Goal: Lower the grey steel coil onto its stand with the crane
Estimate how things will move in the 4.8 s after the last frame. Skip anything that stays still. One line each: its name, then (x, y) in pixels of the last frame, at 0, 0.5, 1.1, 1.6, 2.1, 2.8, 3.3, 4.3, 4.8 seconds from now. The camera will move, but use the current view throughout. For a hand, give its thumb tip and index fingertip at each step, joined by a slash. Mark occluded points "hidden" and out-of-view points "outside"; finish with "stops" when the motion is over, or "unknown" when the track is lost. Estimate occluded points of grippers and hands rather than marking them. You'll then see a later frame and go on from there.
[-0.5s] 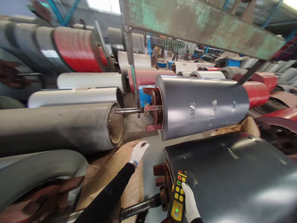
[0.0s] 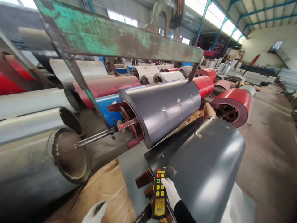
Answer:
grey steel coil on shaft: (165, 108) (168, 110) (162, 111) (156, 115) (153, 116) (148, 119) (153, 118) (165, 113) (168, 112)
green lifting beam: (135, 42) (144, 44) (139, 46) (127, 49) (128, 56) (110, 52) (115, 57) (150, 60) (155, 60)
left hand: (106, 205)/(104, 202) (107, 220)/(108, 217) outside outside outside outside outside outside outside
right hand: (163, 178)/(160, 181) (163, 180)/(158, 186) (161, 181)/(158, 184) (162, 182)/(159, 185) (162, 183)/(161, 184) (163, 180)/(161, 181) (165, 179)/(161, 181) (162, 185)/(162, 183) (160, 186)/(160, 186)

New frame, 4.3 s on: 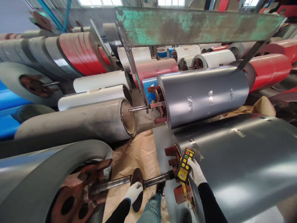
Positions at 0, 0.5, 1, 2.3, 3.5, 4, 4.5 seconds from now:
grey steel coil on shaft: (203, 96) (207, 96) (205, 96) (194, 98) (197, 100) (197, 101) (200, 102)
green lifting beam: (202, 28) (210, 26) (208, 28) (196, 36) (199, 43) (189, 43) (195, 46)

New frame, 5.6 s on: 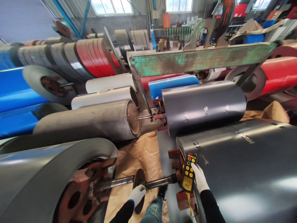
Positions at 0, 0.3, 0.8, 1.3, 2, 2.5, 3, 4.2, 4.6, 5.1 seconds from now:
green lifting beam: (202, 60) (200, 60) (200, 60) (199, 64) (194, 67) (190, 66) (197, 63) (193, 60) (195, 65) (192, 70)
right hand: (192, 163)/(190, 163) (191, 163)/(190, 163) (192, 163)/(190, 163) (192, 163)/(190, 163) (196, 160)/(190, 161) (187, 169)/(191, 164) (186, 169)/(190, 165) (192, 165)/(191, 164) stops

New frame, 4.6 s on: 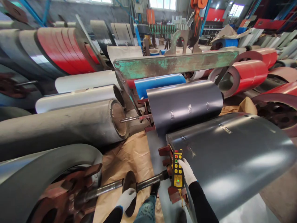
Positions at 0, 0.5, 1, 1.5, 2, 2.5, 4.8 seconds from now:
yellow and black crane remote: (178, 169) (178, 169) (178, 169) (179, 168) (180, 178) (173, 192) hidden
green lifting beam: (179, 64) (176, 69) (172, 67) (169, 63) (167, 58) (159, 57) hidden
left hand: (134, 193)/(135, 194) (134, 193)/(135, 193) (134, 194)/(136, 193) (135, 192)/(137, 192) (136, 192)/(138, 192) (131, 200)/(134, 200) (130, 202)/(133, 201)
right hand: (179, 160)/(178, 160) (179, 160)/(178, 160) (179, 160)/(178, 159) (183, 155)/(176, 160) (182, 159)/(178, 163) (174, 176)/(170, 181) unknown

